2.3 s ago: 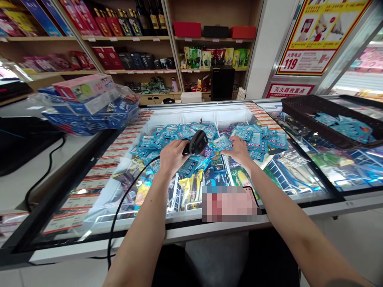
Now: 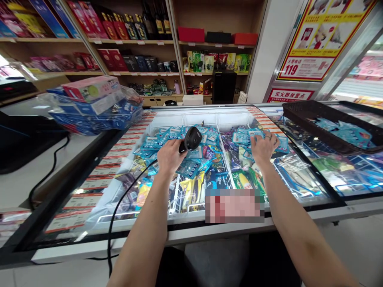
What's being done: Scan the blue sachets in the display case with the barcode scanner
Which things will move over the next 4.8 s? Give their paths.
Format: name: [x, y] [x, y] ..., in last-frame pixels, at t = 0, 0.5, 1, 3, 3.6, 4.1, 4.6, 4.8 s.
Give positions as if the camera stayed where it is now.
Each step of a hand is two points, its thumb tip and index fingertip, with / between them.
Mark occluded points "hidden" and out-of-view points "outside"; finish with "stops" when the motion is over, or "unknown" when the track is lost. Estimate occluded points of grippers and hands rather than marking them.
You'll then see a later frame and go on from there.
black corded barcode scanner: [190, 140] [188, 139] [191, 140] [204, 151] [204, 149] [199, 145] stops
blue sachet: hidden [212, 141] [215, 144] [231, 139] [231, 139] [248, 139] [252, 137] [251, 136]
left hand: [186, 150]/[184, 143] [183, 149]/[182, 143] [186, 150]/[184, 143] [197, 158]/[198, 150] [196, 157]/[198, 149] [193, 154]/[193, 146] [191, 153]/[191, 145] [190, 152]/[190, 145]
right hand: [254, 137]/[255, 137] [217, 149]/[213, 138] [221, 151]/[219, 151] [239, 139]/[241, 146] [238, 138]/[239, 145] [257, 138]/[256, 135] [252, 139]/[259, 136] [254, 140]/[257, 136]

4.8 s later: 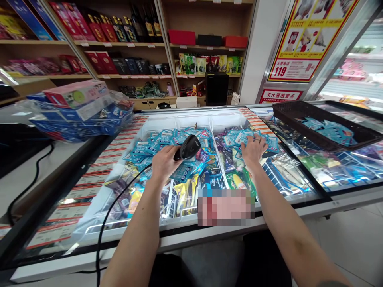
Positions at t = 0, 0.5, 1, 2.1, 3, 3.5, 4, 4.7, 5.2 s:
black corded barcode scanner: [188, 147] [185, 150] [176, 159] [171, 164] [179, 165] [182, 166] [177, 164] [175, 160] [174, 160]
blue sachet: hidden hidden hidden [191, 168] [208, 153] [208, 151] [230, 144] hidden hidden
left hand: [181, 156]/[181, 149] [179, 158]/[179, 151] [169, 169]/[170, 160] [166, 175]/[164, 166] [172, 176]/[171, 167] [174, 176]/[174, 167] [170, 175]/[170, 165] [169, 171]/[168, 162] [169, 171]/[168, 162]
right hand: [244, 141]/[248, 137] [226, 148]/[222, 143] [201, 164]/[201, 163] [183, 178]/[197, 166] [216, 155]/[217, 150] [217, 154]/[218, 149] [238, 148]/[240, 142] [213, 163]/[203, 156] [205, 159]/[202, 157]

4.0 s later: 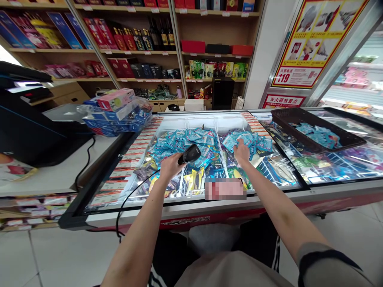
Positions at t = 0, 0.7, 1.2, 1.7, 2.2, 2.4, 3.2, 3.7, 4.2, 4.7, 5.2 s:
black corded barcode scanner: [190, 155] [188, 153] [188, 153] [189, 154] [190, 155] [193, 155] [199, 154] [198, 154] [196, 155] stops
blue sachet: hidden [204, 151] [205, 152] [206, 156] [211, 147] [213, 145] [219, 144] [222, 143] hidden hidden hidden
left hand: [185, 163]/[185, 156] [184, 160]/[183, 154] [184, 160]/[183, 154] [184, 161]/[183, 155] [185, 162]/[185, 156] [188, 162]/[188, 156] [193, 161]/[193, 155] [193, 160]/[193, 154] [189, 161]/[191, 155] stops
right hand: [237, 146]/[239, 141] [217, 156]/[209, 151] [211, 153]/[208, 151] [209, 160]/[211, 152] [217, 148]/[220, 147] [218, 148]/[222, 147] unknown

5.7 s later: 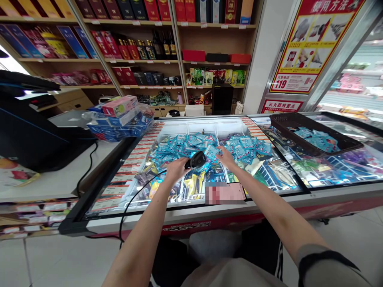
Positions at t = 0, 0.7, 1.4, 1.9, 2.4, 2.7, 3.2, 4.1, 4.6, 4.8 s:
black corded barcode scanner: [196, 161] [197, 161] [195, 160] [192, 158] [187, 157] [185, 156] [187, 156] [189, 157] [191, 159] [194, 159]
blue sachet: [211, 153] [213, 153] [221, 148] [226, 150] hidden hidden hidden hidden hidden hidden
blue sachet: hidden hidden hidden hidden hidden hidden [214, 146] [210, 155] [212, 151] [212, 151]
left hand: [190, 167]/[190, 160] [192, 167]/[192, 161] [190, 166]/[191, 160] [187, 164]/[188, 158] [183, 163]/[182, 158] [180, 163]/[180, 158] [182, 163]/[182, 157] [183, 165]/[184, 158] [185, 166]/[186, 160] [187, 165]/[189, 160]
right hand: [218, 155]/[216, 149] [219, 155]/[217, 149] [227, 151]/[227, 145] [233, 150]/[231, 146] [218, 150]/[216, 150] [207, 150]/[205, 147] [218, 146]/[219, 142] [207, 162]/[213, 152] [216, 154]/[216, 146] [217, 153]/[215, 145]

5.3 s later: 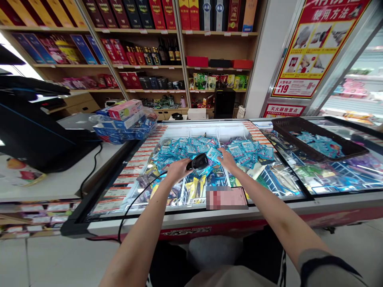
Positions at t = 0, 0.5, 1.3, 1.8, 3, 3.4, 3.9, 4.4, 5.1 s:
black corded barcode scanner: [198, 162] [199, 161] [194, 160] [188, 161] [190, 163] [190, 163] [196, 163] [200, 161] [203, 159]
blue sachet: [214, 155] [214, 156] [243, 147] hidden hidden hidden hidden hidden hidden
blue sachet: hidden hidden hidden hidden [209, 160] [213, 158] [219, 150] stops
left hand: [191, 169]/[192, 163] [192, 168]/[193, 162] [189, 167]/[189, 161] [182, 167]/[183, 163] [185, 170]/[186, 164] [185, 170]/[186, 164] [190, 169]/[191, 163] [193, 168]/[194, 162] [197, 166]/[197, 160]
right hand: [219, 157]/[218, 150] [220, 157]/[218, 149] [240, 148]/[239, 144] [208, 160]/[207, 150] [212, 169]/[210, 152] [215, 153]/[219, 152] [221, 152]/[222, 152] [222, 153]/[227, 153] [223, 153]/[228, 154]

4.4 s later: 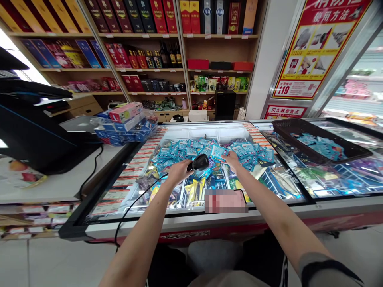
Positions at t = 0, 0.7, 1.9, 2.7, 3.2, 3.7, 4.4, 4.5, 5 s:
black corded barcode scanner: [199, 163] [202, 161] [196, 161] [187, 162] [188, 163] [191, 163] [193, 163] [194, 163] [198, 162]
blue sachet: [218, 152] [220, 152] [248, 147] hidden hidden hidden hidden hidden hidden
blue sachet: hidden hidden hidden hidden [207, 158] [207, 157] [214, 154] stops
left hand: [192, 170]/[193, 164] [196, 168]/[196, 162] [191, 168]/[191, 163] [182, 169]/[182, 164] [183, 170]/[183, 164] [186, 171]/[186, 165] [187, 171]/[188, 164] [188, 171]/[189, 164] [192, 170]/[192, 163]
right hand: [222, 155]/[226, 155] [223, 156]/[227, 156] [249, 148]/[255, 145] [211, 163]/[205, 156] [210, 163]/[213, 163] [208, 163]/[213, 158] [220, 158]/[219, 152] stops

